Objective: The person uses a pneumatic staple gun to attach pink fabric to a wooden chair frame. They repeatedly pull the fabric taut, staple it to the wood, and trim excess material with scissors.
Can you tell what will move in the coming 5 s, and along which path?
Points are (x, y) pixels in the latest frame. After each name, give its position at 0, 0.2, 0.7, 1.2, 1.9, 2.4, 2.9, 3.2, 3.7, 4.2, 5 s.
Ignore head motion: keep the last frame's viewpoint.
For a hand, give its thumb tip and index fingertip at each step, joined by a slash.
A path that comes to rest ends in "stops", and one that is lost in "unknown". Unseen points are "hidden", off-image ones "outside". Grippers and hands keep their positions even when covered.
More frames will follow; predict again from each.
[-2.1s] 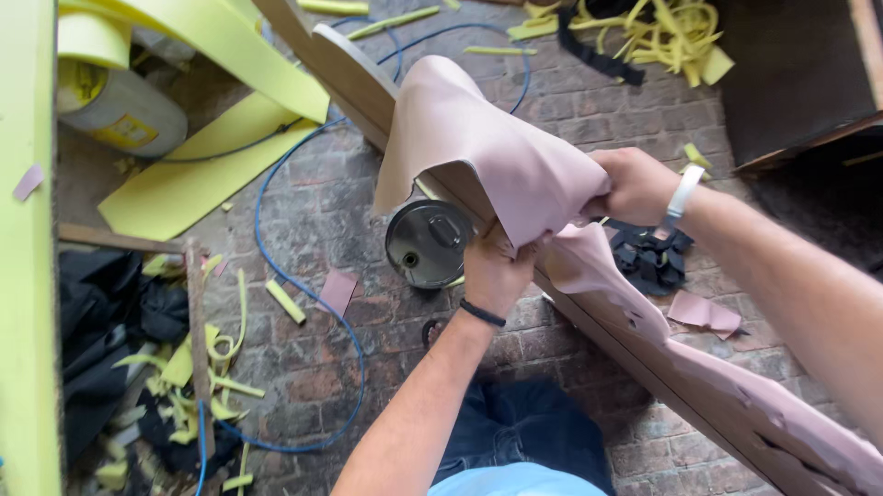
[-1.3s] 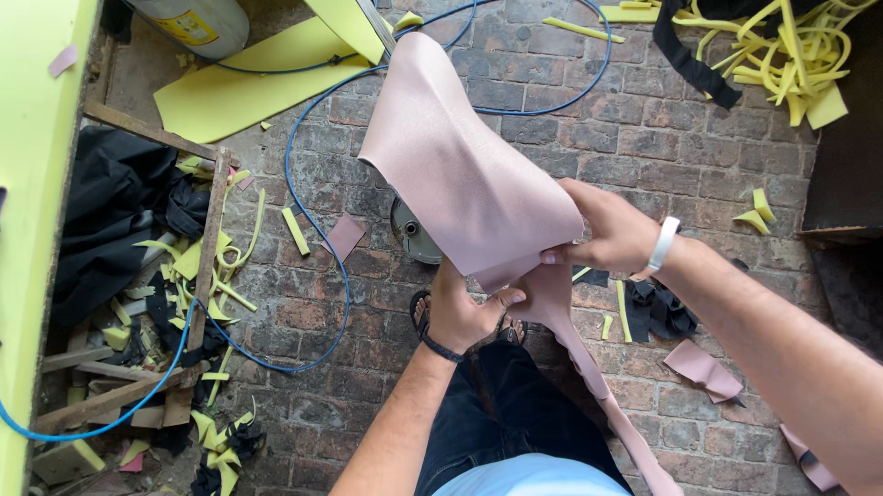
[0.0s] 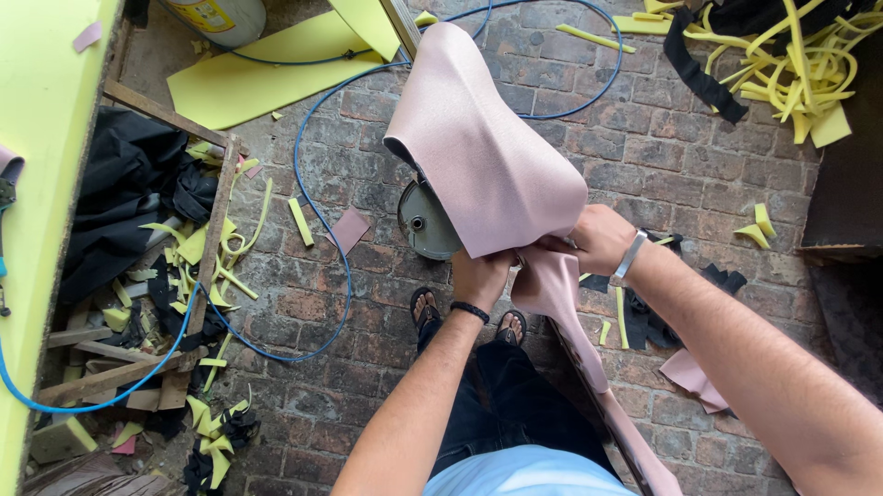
pink upholstery fabric piece: (481, 152) (482, 153) (484, 154) (482, 157) (482, 156) (484, 155) (508, 166) stops
blue pneumatic staple gun: (4, 227) (4, 227) (4, 227) (4, 227) (4, 227) (4, 227) (4, 227) (4, 227) (57, 227) (456, 404) (478, 400)
blue air hose: (110, 402) (110, 402) (110, 402) (110, 402) (110, 402) (110, 402) (110, 402) (110, 402) outside (309, 271) (368, 275)
left hand: (509, 246)/(511, 245) (513, 246)/(511, 241) (512, 250)/(510, 246) (513, 248)/(506, 244) (515, 246)/(507, 247) (473, 276)/(460, 256) (294, 288)/(282, 282) (79, 240)/(34, 227) (97, 255)/(63, 247) (374, 423)/(415, 396) (503, 372)/(525, 376)
right hand: (551, 255)/(541, 239) (554, 250)/(536, 237) (548, 240)/(543, 228) (544, 248)/(533, 230) (530, 242)/(527, 227) (570, 232)/(566, 214) (551, 356)/(549, 351) (354, 341)/(357, 334) (241, 343)/(255, 328) (422, 399)/(435, 382) (440, 395)/(459, 391)

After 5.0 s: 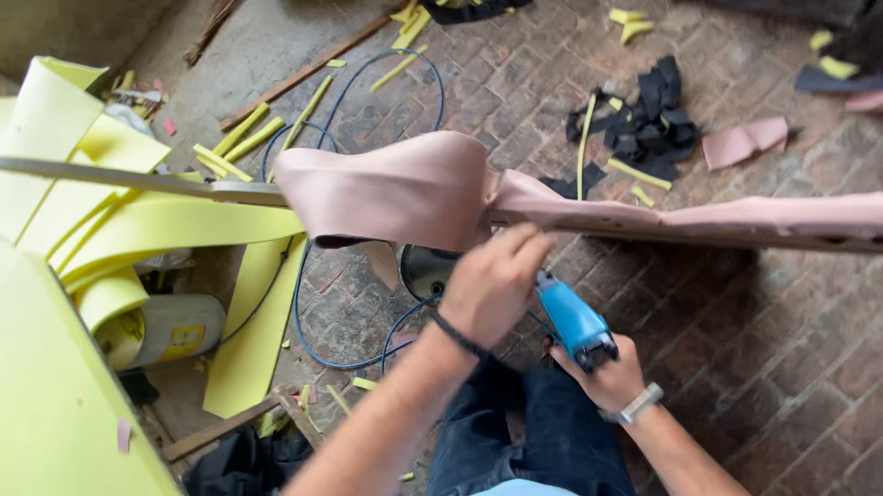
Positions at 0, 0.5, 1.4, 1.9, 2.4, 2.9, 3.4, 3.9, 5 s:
pink upholstery fabric piece: (386, 190) (324, 181) (330, 188) (334, 186) (328, 191) (326, 196) (350, 150) (364, 72) (345, 171)
blue pneumatic staple gun: (570, 320) (489, 282) (483, 272) (487, 279) (484, 276) (471, 277) (506, 309) (561, 329) (857, 320)
blue air hose: (393, 331) (370, 356) (364, 304) (397, 320) (389, 321) (397, 336) (400, 331) (400, 320) (520, 349)
left hand: (527, 269)/(541, 253) (462, 210)/(458, 212) (460, 212)/(456, 207) (463, 211)/(459, 211) (462, 211)/(457, 212) (458, 213)/(453, 213) (479, 183)/(476, 178) (508, 105)/(504, 93) (479, 176)/(479, 176)
right hand: (546, 350)/(556, 332) (465, 306)/(473, 301) (455, 289)/(462, 271) (458, 295)/(467, 270) (457, 294)/(467, 271) (435, 288)/(445, 267) (480, 320)/(493, 294) (535, 339)/(544, 312) (827, 358)/(775, 294)

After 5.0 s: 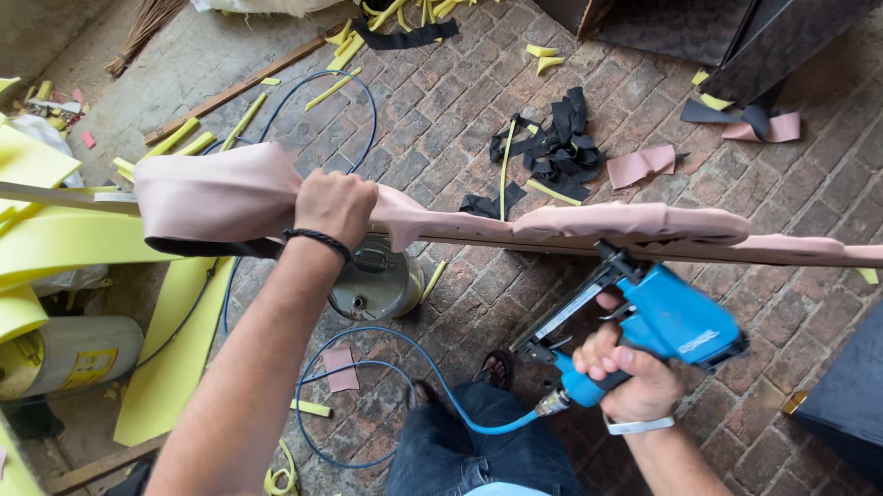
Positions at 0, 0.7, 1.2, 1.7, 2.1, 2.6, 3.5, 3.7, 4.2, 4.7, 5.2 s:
pink upholstery fabric piece: (218, 196) (221, 178) (221, 178) (221, 178) (221, 178) (221, 178) (188, 267) (188, 277) (205, 289) (205, 282) (193, 261)
blue pneumatic staple gun: (646, 324) outside outside outside outside outside (349, 217) (349, 224) (377, 200) (382, 211) (388, 198)
blue air hose: (428, 361) (569, 482) outside outside (812, 151) (674, 121) (452, 174) (456, 166) (451, 211) (453, 216) (459, 218)
left hand: (366, 200)/(368, 200) (487, 456)/(491, 462) (579, 332)/(547, 312) (754, 208)/(722, 185) (703, 133)/(653, 119) (607, 122)/(581, 139) (335, 266)/(346, 276) (345, 267)/(356, 276) (358, 259)/(367, 287) (373, 262)/(366, 274) (374, 250)/(367, 261)
right hand: (629, 356)/(603, 304) outside outside outside outside outside (345, 235)/(344, 235) (343, 247)/(340, 242) (397, 209)/(389, 211) (409, 208)/(396, 215) (410, 196)/(393, 211)

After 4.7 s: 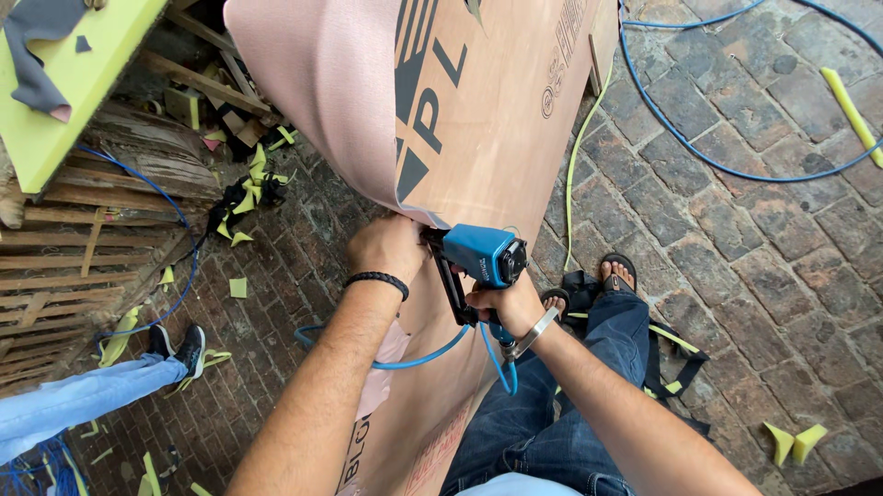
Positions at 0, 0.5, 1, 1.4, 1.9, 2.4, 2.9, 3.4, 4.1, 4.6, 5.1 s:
pink upholstery fabric piece: (324, 90) (324, 85) (323, 76) (318, 75) (316, 72) (332, 67) (371, 56) (371, 54) (355, 54) (346, 55) (347, 57)
blue pneumatic staple gun: (477, 265) (493, 275) (475, 191) (466, 168) (461, 163) (449, 159) (488, 141) (497, 124) (470, 117) (486, 213) (499, 196)
blue air hose: (435, 354) (426, 361) (431, 352) (432, 351) (445, 325) (437, 325) (450, 320) (461, 315) (453, 304) stops
left hand: (418, 245)/(412, 233) (412, 257)/(417, 240) (429, 211)/(413, 200) (433, 214)/(409, 216) (433, 201)/(403, 224) (404, 201)/(403, 184) (399, 160)/(392, 138) (431, 200)/(432, 207) (434, 182)/(421, 198) (429, 186)/(415, 209) (429, 196)/(411, 203)
right hand: (469, 301)/(468, 282) (483, 306)/(475, 278) (436, 227)/(454, 210) (439, 204)/(471, 168) (434, 196)/(461, 167) (422, 206)/(455, 150) (466, 192)/(477, 162) (459, 173)/(476, 162) (452, 169)/(465, 125) (484, 250)/(489, 231) (497, 234)/(497, 217)

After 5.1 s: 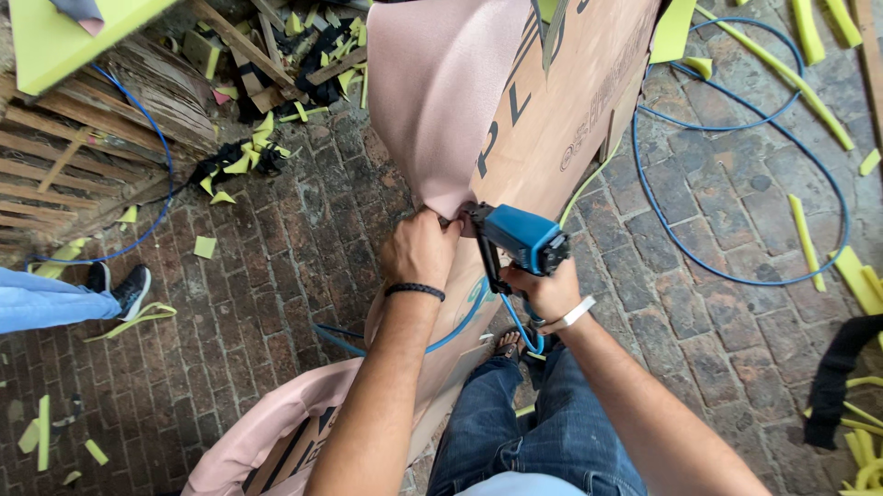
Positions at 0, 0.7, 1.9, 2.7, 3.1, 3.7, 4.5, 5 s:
pink upholstery fabric piece: (439, 94) (446, 76) (467, 52) (455, 67) (420, 103) stops
blue pneumatic staple gun: (519, 242) (549, 226) (519, 224) (518, 220) (519, 225) (512, 233) (484, 274) (503, 292)
blue air hose: (459, 328) (428, 331) (433, 323) (434, 323) (464, 285) (452, 306) (428, 333) (428, 343)
left hand: (458, 225)/(438, 226) (468, 207)/(479, 205) (464, 196)/(476, 190) (483, 187)/(502, 171) (413, 244)/(418, 236) (426, 217)/(417, 241) (423, 257)/(412, 237) (442, 229)/(428, 250)
right hand: (508, 275)/(512, 260) (558, 251)/(545, 227) (559, 254)/(507, 199) (552, 240)/(514, 198) (547, 245)/(516, 207) (543, 260)/(510, 213) (477, 303)/(478, 296) (489, 318)/(484, 294)

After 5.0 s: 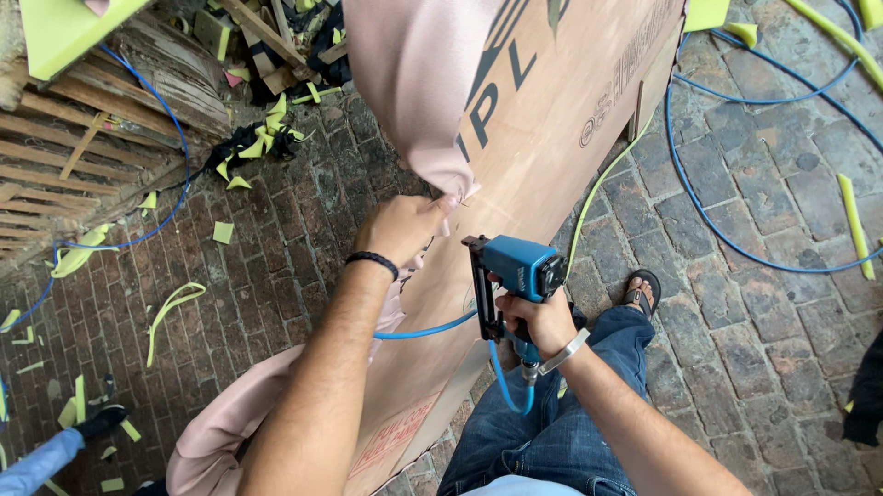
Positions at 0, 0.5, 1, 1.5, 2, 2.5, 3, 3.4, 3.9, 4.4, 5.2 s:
pink upholstery fabric piece: (417, 72) (417, 72) (417, 72) (417, 72) (417, 72) (417, 72) (417, 72) (417, 72) (417, 72) outside outside
blue pneumatic staple gun: (515, 276) (484, 265) (487, 275) (475, 273) (473, 272) (470, 284) (497, 268) (498, 251) (585, 224) (600, 63) outside
blue air hose: (435, 329) (417, 330) (413, 330) (416, 325) (414, 324) (417, 322) (424, 323) (425, 320) (482, 274) (481, 201) (471, 185)
left hand: (447, 208)/(434, 231) (432, 220)/(424, 219) (401, 236)/(412, 207) (418, 244)/(403, 217) (397, 229)/(423, 213) (405, 249)/(398, 216) (384, 236)/(397, 214) (385, 236)/(397, 218) (386, 223)/(392, 212) (378, 25)/(389, 37) outside
right hand: (499, 303)/(494, 278) (472, 295)/(463, 270) (477, 304)/(474, 292) (466, 307)/(469, 290) (466, 304)/(465, 279) (464, 316)/(466, 294) (487, 299)/(483, 270) (489, 283)/(478, 258) (575, 249)/(573, 240) (565, 100)/(570, 93) outside

